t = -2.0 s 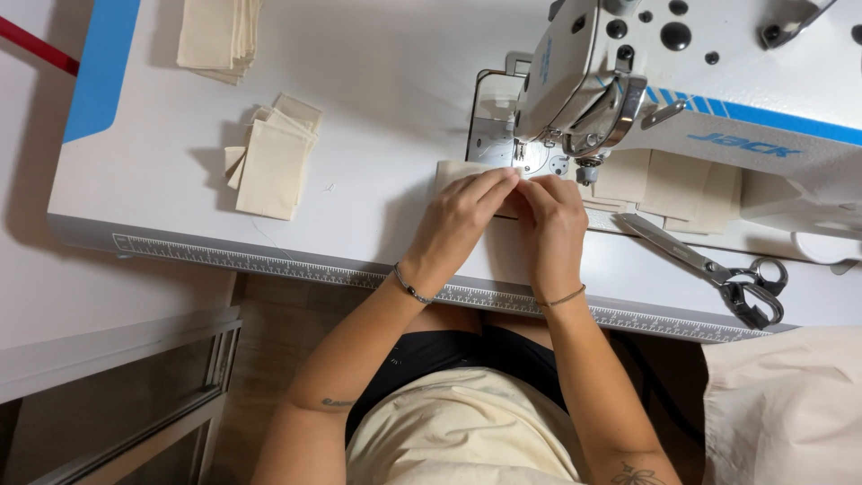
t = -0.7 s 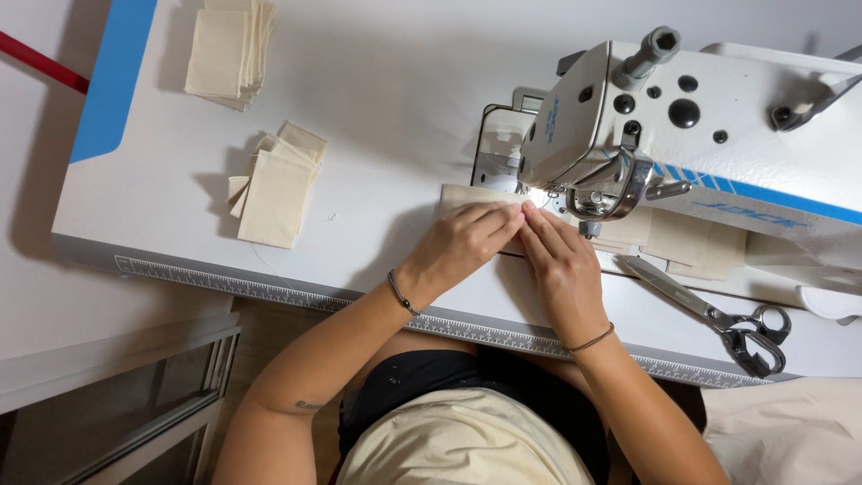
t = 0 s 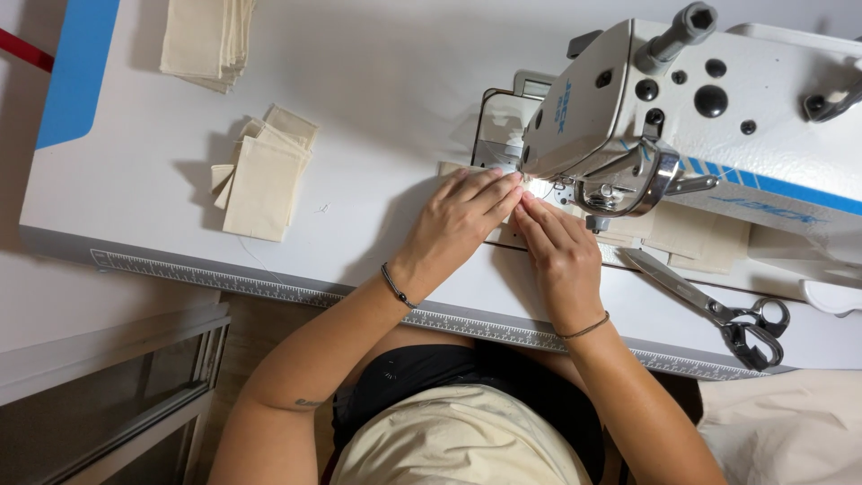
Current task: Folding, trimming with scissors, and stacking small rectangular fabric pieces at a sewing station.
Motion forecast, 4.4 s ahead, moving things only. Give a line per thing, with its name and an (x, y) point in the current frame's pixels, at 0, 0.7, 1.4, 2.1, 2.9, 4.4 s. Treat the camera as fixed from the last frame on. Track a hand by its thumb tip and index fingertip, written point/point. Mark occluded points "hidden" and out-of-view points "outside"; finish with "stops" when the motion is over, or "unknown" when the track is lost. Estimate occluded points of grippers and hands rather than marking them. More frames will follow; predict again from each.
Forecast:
left hand: (507, 204)/(521, 188) (506, 201)/(520, 184) (507, 284)/(498, 199) (543, 267)/(522, 195) stops
right hand: (517, 220)/(516, 205) (515, 217)/(515, 204) (520, 237)/(510, 214) (518, 253)/(515, 221) (509, 254)/(516, 220) (775, 301)/(771, 290)

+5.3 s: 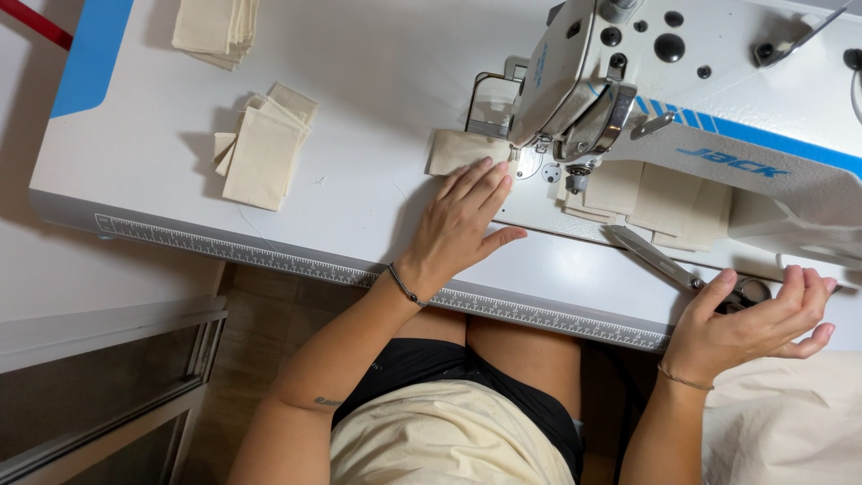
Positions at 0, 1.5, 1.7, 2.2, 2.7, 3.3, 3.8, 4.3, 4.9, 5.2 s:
large cream fabric piece: (469, 160) (470, 128) (475, 120) (474, 123) (474, 129) (473, 121) (490, 114) (496, 112) (492, 127) (435, 161)
black-handled metal scissors: (695, 283) (695, 283) (695, 283) (695, 283) (695, 283) (695, 283) (697, 293) (694, 298) (634, 329) (522, 305)
left hand: (527, 232)/(510, 177) (523, 210)/(508, 144) (521, 202)/(507, 150) (524, 201)/(509, 149) (520, 203)/(509, 153) (520, 199)/(507, 146) (489, 87)/(485, 77) (505, 110)/(505, 95) (502, 105)/(489, 107) (430, 117)/(456, 78)
right hand: (739, 272)/(790, 267) (740, 272)/(785, 269) (741, 273)/(787, 270) (763, 278)/(753, 267) (746, 276)/(755, 273) (746, 290)/(750, 298) (730, 343)/(746, 306) (732, 332)/(740, 298) (673, 369)/(683, 351) (523, 341)/(510, 356)

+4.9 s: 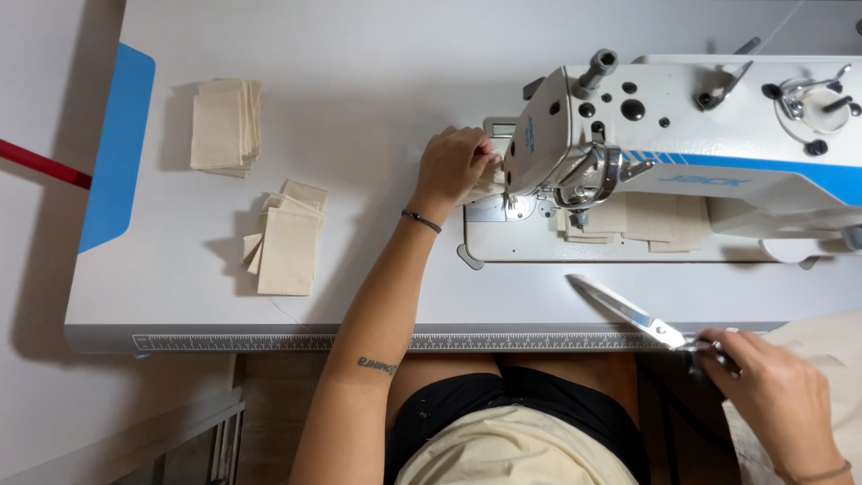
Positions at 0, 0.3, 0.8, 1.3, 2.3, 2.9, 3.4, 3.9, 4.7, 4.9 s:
large cream fabric piece: (488, 175) (445, 215) (456, 235) (463, 238) (473, 259) (472, 258) (465, 242) (499, 288) (568, 364) (568, 360)
black-handled metal scissors: (659, 329) (560, 330) (500, 274) (498, 271) (523, 311) (513, 289) (519, 291) (604, 365) (704, 343) (704, 343)
left hand: (492, 155)/(481, 159) (434, 179)/(449, 142) (440, 203)/(445, 194) (444, 212)/(447, 205) (457, 240)/(459, 216) (457, 238)/(455, 215) (450, 230)/(463, 210) (524, 271)/(532, 244) (576, 347)/(578, 336) (569, 336)/(571, 338)
right hand: (704, 358)/(709, 340) (571, 363)/(559, 380) (505, 299)/(483, 330) (501, 294)/(483, 324) (527, 342)/(512, 358) (511, 322)/(511, 343) (523, 324)/(511, 344) (558, 362)/(579, 354) (611, 344)/(637, 345) (612, 344)/(638, 345)

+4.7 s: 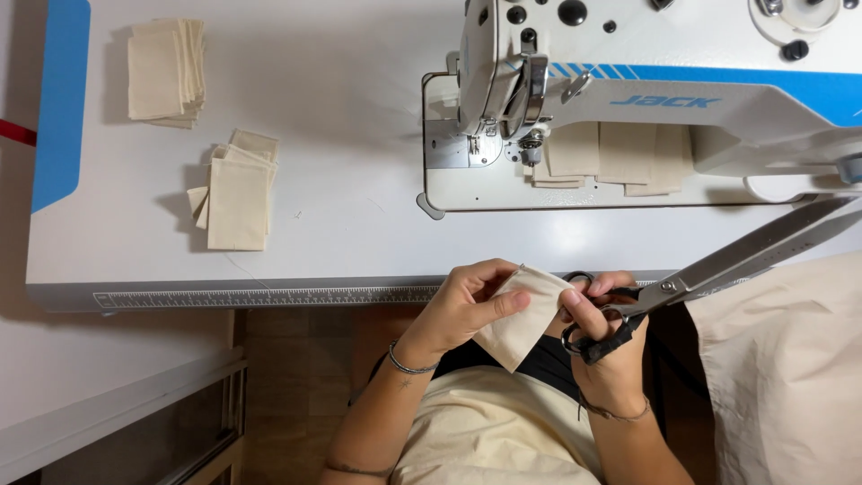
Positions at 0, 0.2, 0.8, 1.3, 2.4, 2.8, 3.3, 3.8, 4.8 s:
large cream fabric piece: (521, 315) (523, 312) (536, 283) (518, 285) (445, 253) (418, 243) (413, 260) (403, 267) (412, 253)
black-handled metal scissors: (665, 290) (667, 290) (680, 297) (654, 321) (629, 295) (558, 369) (563, 359) (566, 358) (555, 349)
left hand: (527, 297)/(532, 286) (523, 287)/(527, 289) (474, 266)/(508, 244) (552, 291)/(558, 255) (478, 290)/(481, 306) (458, 283)/(476, 271) (455, 295)/(471, 284) (449, 296)/(469, 285) (451, 285)/(473, 272)
right hand: (568, 294)/(596, 294) (570, 294)/(598, 294) (582, 291)/(611, 292) (558, 315)/(580, 320) (595, 321)/(583, 311) (535, 405)/(568, 363) (541, 393)/(577, 355) (541, 386)/(582, 355) (532, 381)/(575, 362)

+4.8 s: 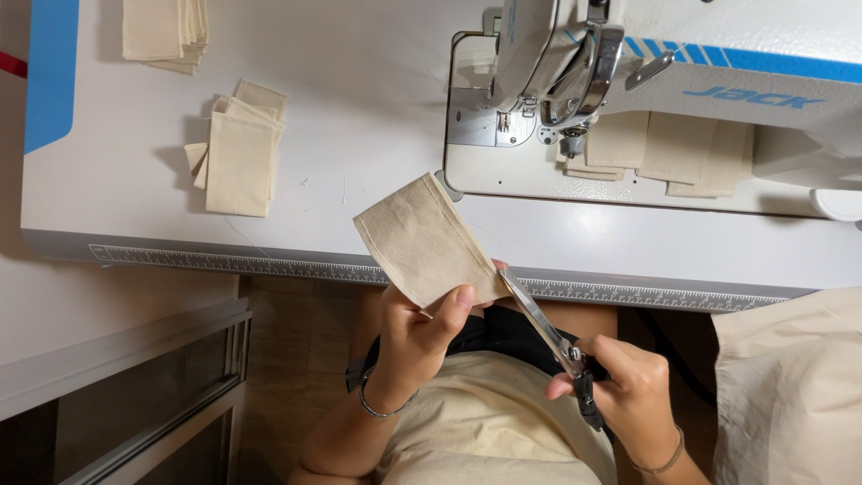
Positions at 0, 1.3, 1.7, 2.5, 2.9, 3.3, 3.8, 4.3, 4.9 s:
large cream fabric piece: (428, 247) (459, 239) (471, 255) (483, 302) (511, 316) (535, 264) (544, 258) (547, 269) (534, 281)
black-handled metal scissors: (570, 356) (607, 356) (628, 292) (663, 285) (651, 267) (614, 276) (626, 297) (635, 279) (646, 286)
left hand: (470, 288)/(495, 274) (492, 284)/(515, 257) (499, 297)/(498, 281) (412, 236)/(526, 310) (546, 290)/(545, 252) (532, 216)/(539, 209) (521, 206)/(513, 211) (526, 215)/(526, 216) (529, 219)/(528, 216)
right hand: (542, 387)/(589, 371) (557, 383)/(565, 347) (531, 293)/(574, 282) (545, 279)/(592, 276) (541, 266)/(584, 263) (579, 290)/(620, 270) (696, 319)/(675, 307) (717, 283)/(709, 304) (722, 289)/(724, 312)

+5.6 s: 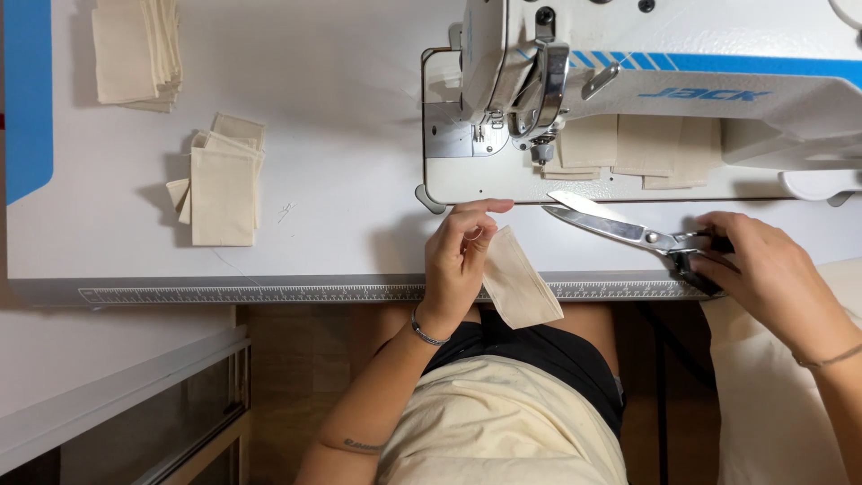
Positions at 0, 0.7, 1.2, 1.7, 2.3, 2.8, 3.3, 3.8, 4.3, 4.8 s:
large cream fabric piece: (519, 280) (582, 349) (658, 141) (650, 144) stops
black-handled metal scissors: (655, 240) (643, 223) stops
loose pile of folded cream fabric pieces: (220, 171) (220, 171) (220, 171) (220, 171) (220, 171) (220, 171) (229, 167) (396, 170) (404, 172) (404, 172)
small folded cream fabric rectangle: (222, 198) (222, 198) (222, 198) (222, 198) (222, 198) (222, 198) (234, 189) (387, 184) (501, 265) (528, 230)
left hand: (486, 225)/(490, 231) (507, 249)/(509, 254) (392, 224)/(367, 181) (445, 177)/(390, 126) (223, 274)/(214, 284) (242, 195)/(192, 180) (250, 177)/(231, 184) (433, 205)/(408, 160) (524, 271)/(520, 231) (568, 315)/(536, 299)
right hand: (699, 268)/(704, 223) (567, 304)/(552, 303) (660, 158)/(691, 132) (542, 219)/(542, 209) (538, 220)/(537, 210) (545, 221)/(538, 213) (542, 221)/(536, 208) (548, 225)/(545, 211) (526, 279)/(542, 243) (584, 253)/(589, 259)

